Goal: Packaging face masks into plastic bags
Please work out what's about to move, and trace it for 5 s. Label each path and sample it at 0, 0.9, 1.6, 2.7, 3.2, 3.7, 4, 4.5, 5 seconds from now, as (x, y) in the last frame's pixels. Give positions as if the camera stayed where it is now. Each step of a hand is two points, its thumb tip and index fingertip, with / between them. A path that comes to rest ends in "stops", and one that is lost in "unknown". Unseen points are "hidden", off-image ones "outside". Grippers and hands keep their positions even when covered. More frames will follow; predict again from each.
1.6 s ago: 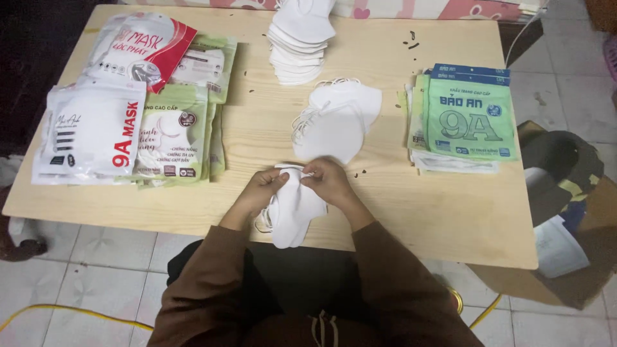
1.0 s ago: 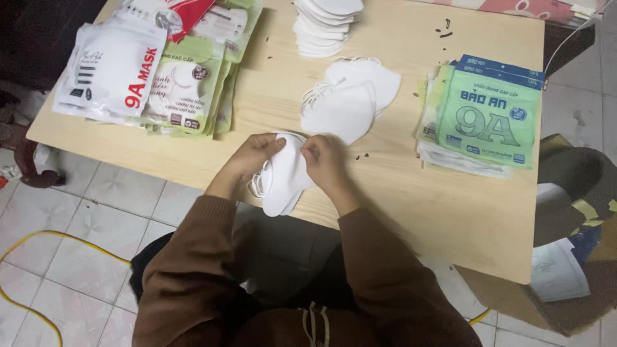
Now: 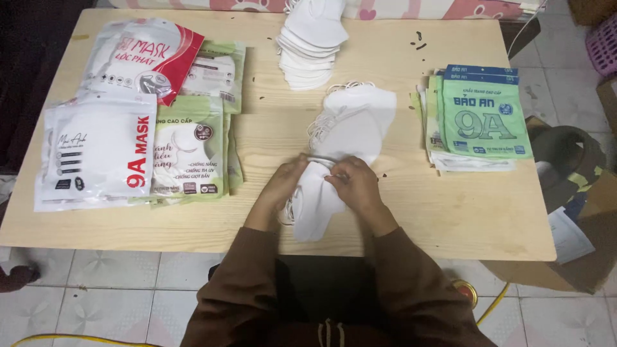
stack of white face masks: (313, 199) (324, 204) (328, 202) (322, 194) (315, 193) (322, 194) (323, 193) (315, 197) (325, 195)
white face mask: hidden hidden (350, 133) (348, 135) (369, 133) (333, 186) (331, 188) (336, 178) (328, 193)
left hand: (307, 156)/(317, 166) (323, 170)/(327, 171) (326, 176)/(332, 174) (311, 165)/(314, 163) (302, 163)/(304, 161) (304, 162)/(309, 160) (306, 160)/(314, 161) (305, 161)/(311, 161) (310, 161)/(318, 164)
right hand: (329, 176)/(333, 171) (329, 174)/(325, 173) (336, 176)/(337, 168) (374, 138)/(380, 130) (401, 128)/(407, 120) (348, 165)/(346, 154) (345, 164)/(341, 156) (356, 155)/(356, 147) (339, 161)/(338, 157)

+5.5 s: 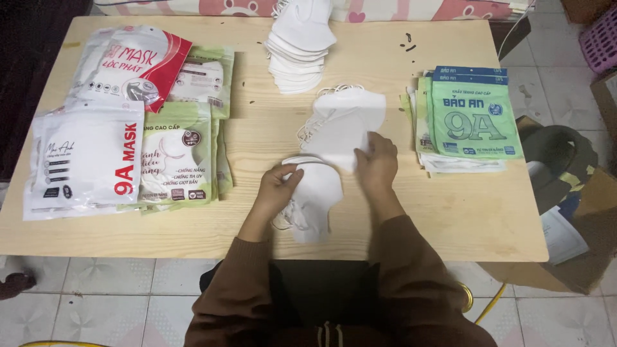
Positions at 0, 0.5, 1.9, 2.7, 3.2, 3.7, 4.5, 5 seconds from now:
white face mask: (339, 141) (349, 155) (316, 194) hidden hidden hidden hidden hidden
white face mask: hidden hidden hidden (338, 137) (346, 138) (321, 185) (315, 196) hidden
right hand: (358, 151)/(371, 136) (385, 136)/(386, 133) (355, 145)/(362, 139) (358, 153)/(368, 137) (380, 139)/(385, 127) (335, 155)/(336, 150) (314, 169)/(320, 168) (357, 149)/(375, 131)

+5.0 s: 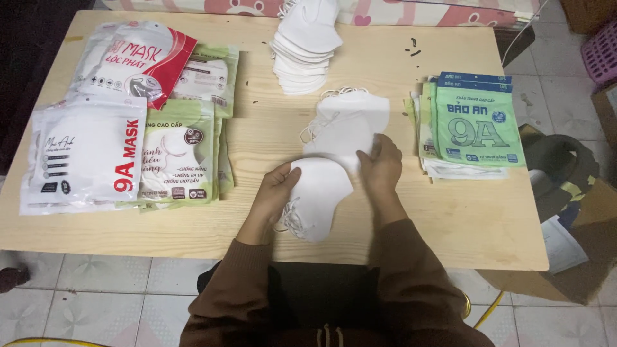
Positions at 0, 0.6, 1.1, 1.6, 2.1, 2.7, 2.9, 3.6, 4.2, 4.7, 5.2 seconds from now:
white face mask: (341, 138) (340, 137) (345, 140) (355, 151) (319, 198) hidden hidden hidden hidden hidden hidden
white face mask: hidden hidden hidden hidden hidden (341, 140) (344, 139) (319, 197) hidden hidden hidden
white face mask: hidden hidden hidden hidden hidden hidden hidden hidden (338, 142) (337, 141) (348, 168)
left hand: (298, 169)/(304, 162) (299, 169)/(305, 163) (298, 170)/(305, 163) (298, 170)/(305, 164) (297, 169)/(306, 165) (302, 173)/(308, 166) (302, 172)/(308, 166) (297, 168)/(306, 167) (303, 174)/(307, 166) (306, 181)/(312, 163) (305, 171)/(310, 168)
right hand: (360, 153)/(379, 136) (359, 153)/(375, 138) (371, 143)/(375, 139) (381, 142)/(380, 136) (331, 169)/(329, 164) (359, 156)/(383, 131) (373, 141)/(381, 132) (336, 168)/(334, 163) (357, 151)/(367, 139) (357, 152)/(374, 136) (373, 147)/(369, 142)

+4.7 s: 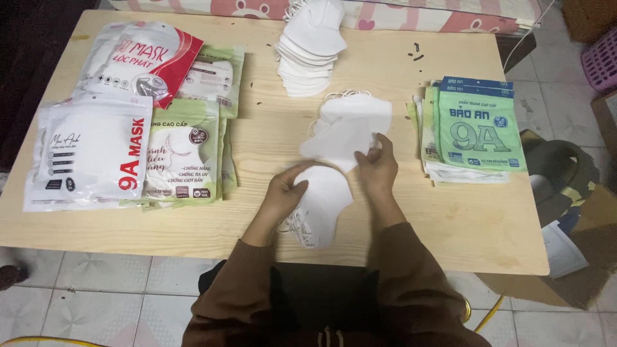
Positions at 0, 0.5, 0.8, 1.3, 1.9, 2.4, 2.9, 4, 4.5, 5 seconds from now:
loose pile of white face masks: (356, 113) (356, 113) (356, 113) (349, 120) (344, 121) (347, 153) (365, 128) (348, 145) stops
white face mask: (339, 143) (350, 170) (320, 204) hidden hidden hidden hidden hidden hidden hidden
white face mask: hidden hidden hidden hidden hidden hidden hidden (360, 165) (323, 205) (320, 203)
left hand: (308, 182)/(315, 164) (307, 172)/(312, 169) (309, 170)/(314, 176) (309, 172)/(312, 171) (308, 170)/(313, 170) (310, 175)/(315, 175) (310, 175)/(314, 176) (306, 175)/(310, 178) (305, 170)/(311, 180) (309, 172)/(313, 170)
right hand: (359, 154)/(377, 139) (376, 149)/(371, 144) (330, 175)/(327, 168) (378, 122)/(396, 119) (362, 127)/(381, 115) (371, 140)/(379, 138) (396, 129)/(401, 115) (371, 140)/(367, 134) (331, 176)/(330, 173) (366, 135)/(377, 124)

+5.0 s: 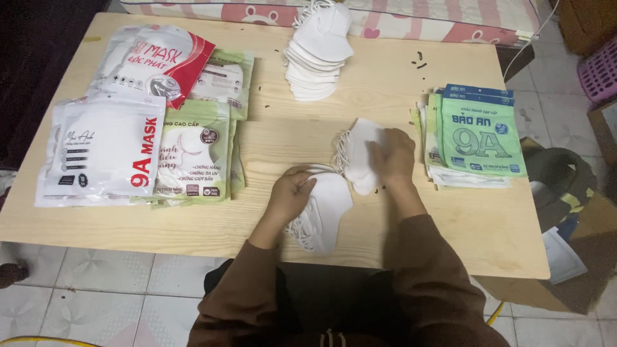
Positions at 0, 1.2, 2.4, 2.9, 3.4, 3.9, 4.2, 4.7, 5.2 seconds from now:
white face mask: hidden (368, 161) (332, 203) hidden hidden hidden hidden hidden hidden
white face mask: hidden hidden (367, 152) (369, 150) (373, 151) (330, 190) (329, 195) hidden hidden
white face mask: hidden hidden hidden hidden hidden hidden hidden (366, 153) (377, 144)
left hand: (315, 176)/(319, 175) (308, 173)/(316, 171) (313, 173)/(321, 168) (312, 175)/(320, 169) (308, 173)/(316, 167) (299, 164)/(312, 166) (305, 168)/(315, 167) (313, 175)/(323, 174) (310, 175)/(319, 173)
right hand: (370, 141)/(381, 131) (384, 141)/(388, 138) (376, 152)/(396, 134) (389, 142)/(393, 138) (402, 137)/(401, 133) (352, 166)/(351, 162) (352, 166)/(350, 163) (375, 153)/(396, 133) (397, 138)/(401, 134)

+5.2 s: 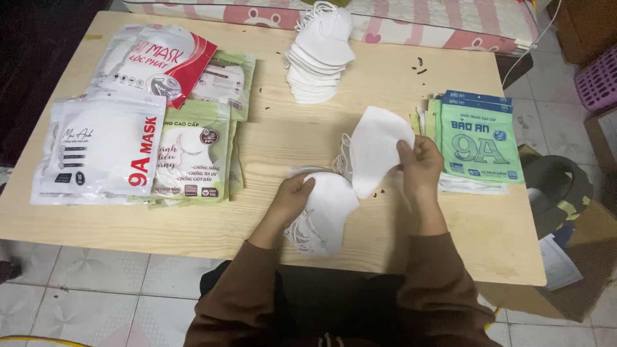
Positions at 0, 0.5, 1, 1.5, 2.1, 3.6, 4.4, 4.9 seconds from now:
white face mask: (378, 149) (333, 196) (331, 203) hidden hidden hidden hidden hidden
white face mask: hidden hidden hidden (366, 157) (375, 151) (337, 206) hidden hidden
white face mask: hidden hidden hidden hidden hidden hidden (372, 152) (338, 198)
left hand: (310, 179)/(320, 176) (301, 171)/(311, 172) (309, 174)/(318, 171) (310, 176)/(320, 174) (312, 178)/(321, 176) (314, 177)/(320, 173) (317, 191)/(329, 188) (316, 176)/(321, 180)
right hand: (398, 143)/(402, 139) (347, 173)/(350, 171) (358, 162)/(360, 161) (378, 161)/(396, 145) (397, 146)/(399, 144) (367, 168)/(368, 161) (392, 150)/(391, 149) (354, 180)/(349, 171)

